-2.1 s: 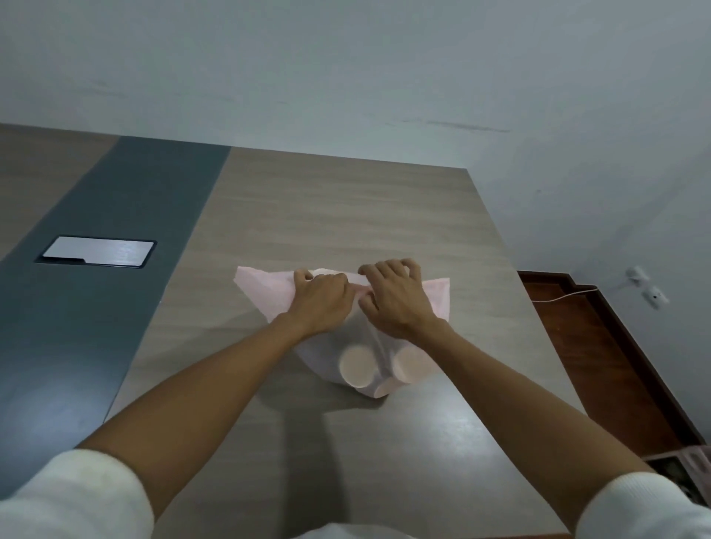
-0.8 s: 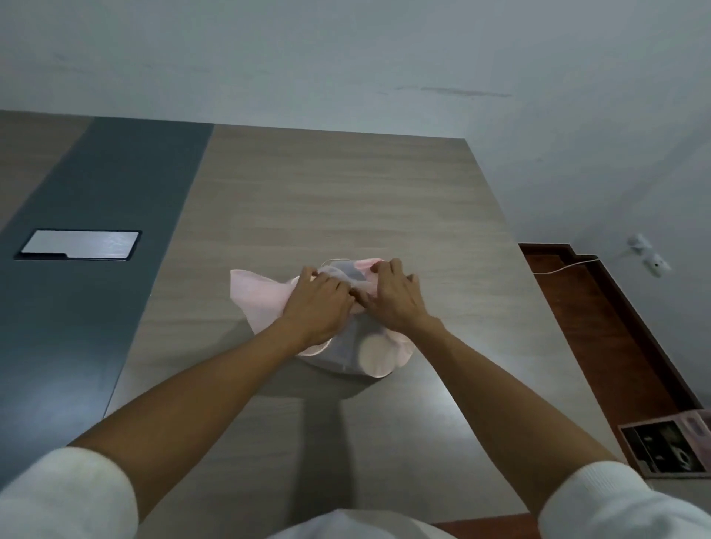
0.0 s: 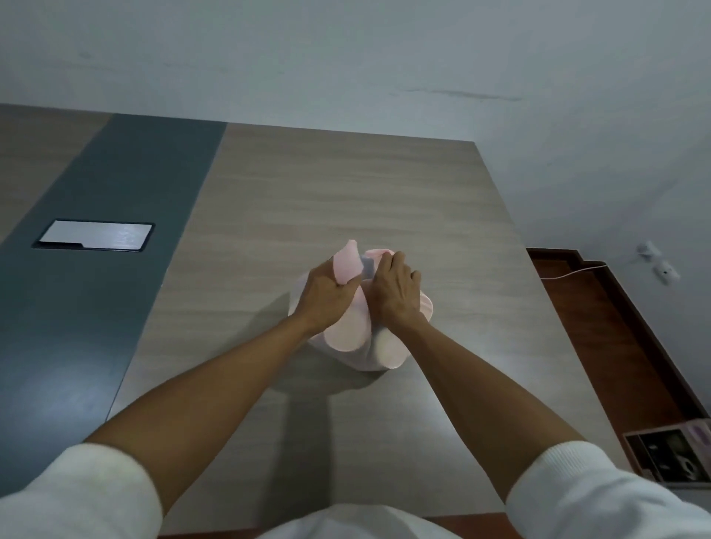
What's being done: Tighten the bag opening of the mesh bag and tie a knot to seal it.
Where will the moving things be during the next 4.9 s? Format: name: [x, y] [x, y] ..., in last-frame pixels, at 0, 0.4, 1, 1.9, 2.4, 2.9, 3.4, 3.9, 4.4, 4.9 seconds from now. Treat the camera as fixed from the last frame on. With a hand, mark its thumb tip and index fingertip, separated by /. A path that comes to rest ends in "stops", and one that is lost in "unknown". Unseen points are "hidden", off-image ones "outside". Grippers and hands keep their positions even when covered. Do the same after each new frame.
pink mesh bag with paper cups: [358, 316] [365, 309] [372, 310] [371, 312] [373, 322] [383, 326] [365, 329] [354, 310] [357, 330] [361, 341]
left hand: [368, 269]/[354, 259] [377, 251]/[366, 246] [364, 252]/[354, 264] [383, 256]/[382, 249] [379, 259]/[362, 257] [392, 265]/[376, 269] [371, 258]/[358, 263] [341, 271]/[314, 287] [366, 274]/[353, 281] [365, 300]/[370, 291]
right hand: [358, 286]/[381, 262] [393, 267]/[391, 262] [401, 259]/[403, 265] [385, 258]/[394, 237] [387, 257]/[381, 265] [409, 253]/[416, 248] [375, 272]/[378, 277] [408, 291]/[414, 298] [372, 275]/[370, 277] [377, 291]/[374, 292]

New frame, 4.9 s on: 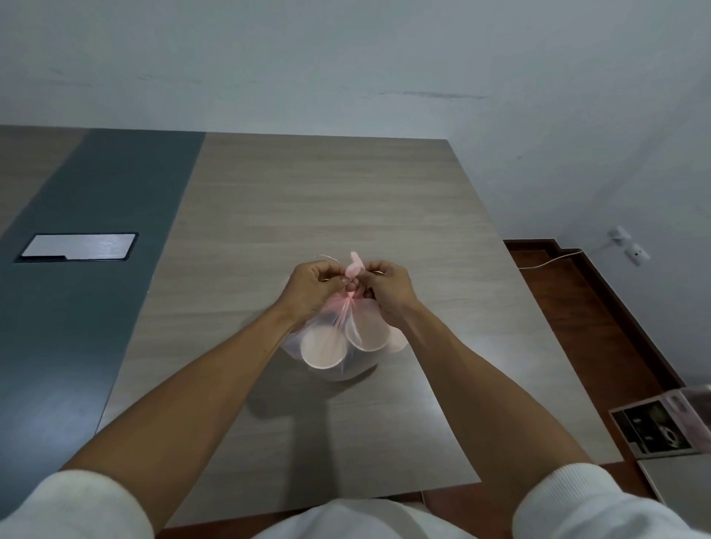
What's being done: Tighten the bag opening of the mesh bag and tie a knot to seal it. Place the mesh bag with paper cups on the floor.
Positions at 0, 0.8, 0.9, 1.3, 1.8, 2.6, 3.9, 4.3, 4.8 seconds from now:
pink mesh bag with paper cups: [344, 326] [335, 327] [335, 330] [339, 323] [335, 326] [329, 314] [414, 300] [586, 346] outside
left hand: [346, 286]/[350, 277] [345, 287]/[332, 280] [349, 294]/[335, 285] [349, 280]/[333, 279] [340, 273]/[333, 273] [320, 270]/[311, 274] [385, 289]/[372, 272] [572, 328]/[538, 296] outside
right hand: [356, 278]/[353, 279] [350, 268]/[352, 276] [350, 266]/[354, 275] [366, 256]/[362, 259] [361, 252]/[360, 284] [359, 291]/[371, 300] [461, 309]/[460, 293] [647, 375]/[641, 354] outside

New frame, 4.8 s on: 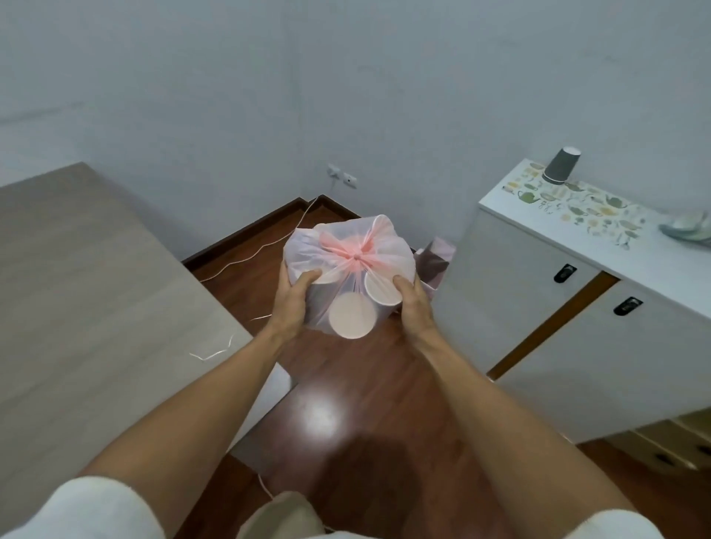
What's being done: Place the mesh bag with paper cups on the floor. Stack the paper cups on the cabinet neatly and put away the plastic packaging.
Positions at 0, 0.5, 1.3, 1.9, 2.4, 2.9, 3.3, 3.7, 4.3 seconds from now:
pink mesh bag with paper cups: [350, 276] [400, 210] [402, 168] [386, 233] [385, 263] [389, 258] [393, 245] [393, 245] hidden
left hand: [325, 267]/[305, 247] [381, 199]/[370, 189] [385, 161]/[381, 160] [372, 227]/[372, 226] [372, 254]/[371, 256] [379, 249]/[376, 253] [379, 227]/[373, 225] [405, 173]/[396, 171] [509, 157]/[503, 151]
right hand: [393, 278]/[394, 265] [429, 213]/[433, 210] [423, 168]/[425, 171] [399, 239]/[400, 238] [396, 268]/[400, 269] [397, 264]/[408, 269] [394, 227]/[399, 229] [425, 176]/[424, 178] [542, 170]/[539, 172]

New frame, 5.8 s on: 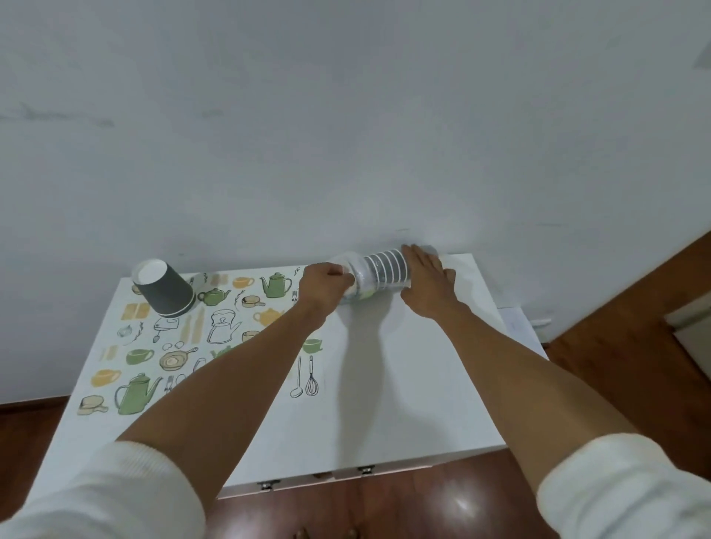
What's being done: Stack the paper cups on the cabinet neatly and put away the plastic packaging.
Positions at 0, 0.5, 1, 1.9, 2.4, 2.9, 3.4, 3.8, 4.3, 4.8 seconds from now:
stack of gray paper cups: [373, 273] [316, 282] [270, 290] [245, 298] [249, 295] [244, 302] [118, 248] [36, 266] [28, 286] outside
stack of gray paper cups: [402, 268] [345, 284] [322, 291] [304, 297] [305, 297] [311, 295] [265, 292] [232, 304] [230, 315] [217, 319]
clear plastic cup packaging: [380, 272] [326, 284] [321, 290] [311, 295] [310, 295] [317, 295] [268, 296] [228, 307] [221, 317] [238, 318]
left hand: [340, 288]/[342, 290] [273, 283]/[271, 273] [268, 320]/[264, 278] [258, 325]/[255, 283] [271, 321]/[267, 269] [270, 320]/[256, 295] [187, 256]/[157, 233] [151, 278]/[125, 247] [163, 318]/[130, 300] [203, 361]/[197, 294]
right hand: [404, 290]/[404, 246] [376, 302]/[363, 269] [382, 299]/[375, 290] [345, 310]/[327, 289] [323, 322]/[319, 284] [329, 313]/[331, 285] [288, 315]/[292, 283] [259, 321]/[262, 291] [256, 337]/[257, 296] [290, 318]/[278, 310]

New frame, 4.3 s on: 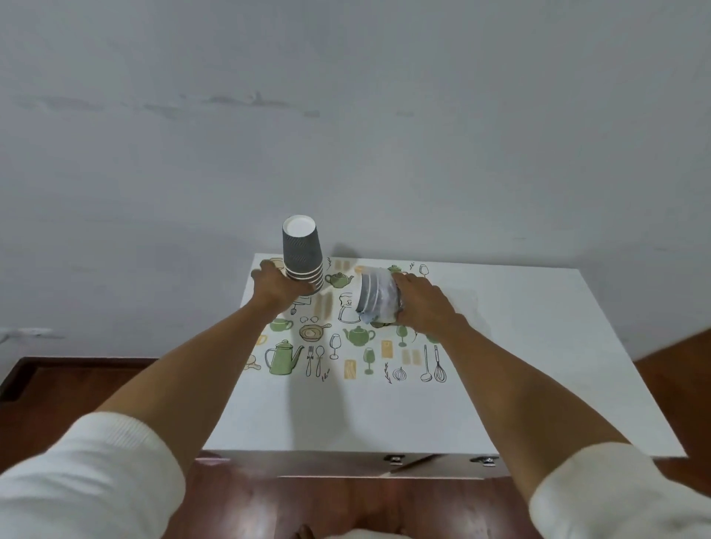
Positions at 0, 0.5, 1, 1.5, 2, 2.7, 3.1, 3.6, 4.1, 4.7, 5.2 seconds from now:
stack of gray paper cups: [378, 296] [367, 298] [371, 315] [351, 264] [301, 181] [301, 221] stops
clear plastic cup packaging: [386, 297] [396, 298] [405, 308] [411, 283] [393, 291] [385, 295] [410, 306] [402, 304] [407, 297] [385, 302] [362, 344]
left hand: [315, 291]/[280, 271] [354, 336]/[345, 273] [364, 342]/[356, 295] [357, 279]/[328, 255] [328, 217]/[288, 183] [359, 271]/[352, 292] [370, 288]/[364, 291] [354, 289]/[349, 297] [375, 283]/[375, 288] [361, 285]/[362, 276] [343, 314]/[337, 310]
right hand: [394, 320]/[394, 281] [427, 306]/[413, 297] [428, 313]/[411, 292] [436, 288]/[435, 272] [417, 293]/[414, 279] [407, 302]/[407, 280] [466, 287]/[478, 292] [458, 279]/[463, 292] [447, 222]/[461, 223] [408, 293]/[402, 274] [392, 324]/[388, 320]

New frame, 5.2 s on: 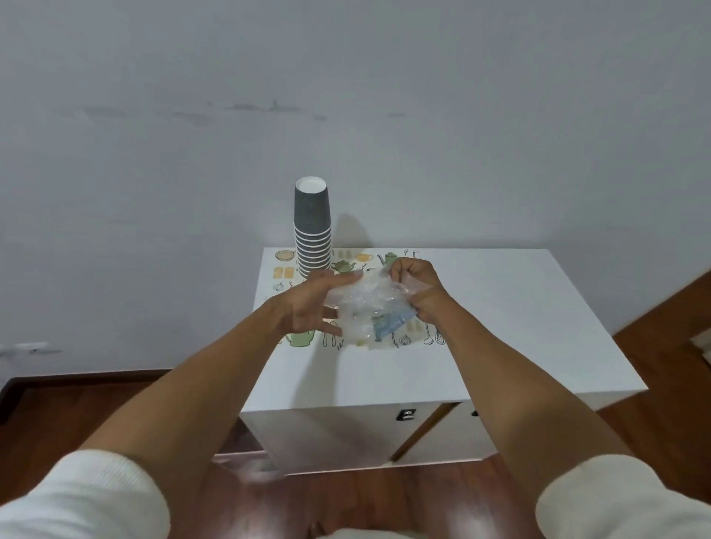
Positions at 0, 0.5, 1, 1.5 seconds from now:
clear plastic cup packaging: [374, 306] [304, 322] [157, 344] [177, 396]
left hand: [358, 278]/[349, 281] [291, 328]/[254, 302] [129, 383]/[126, 379] [149, 428]/[148, 426]
right hand: [398, 287]/[396, 281] [322, 327]/[324, 316] [201, 348]/[202, 327] [202, 402]/[202, 384]

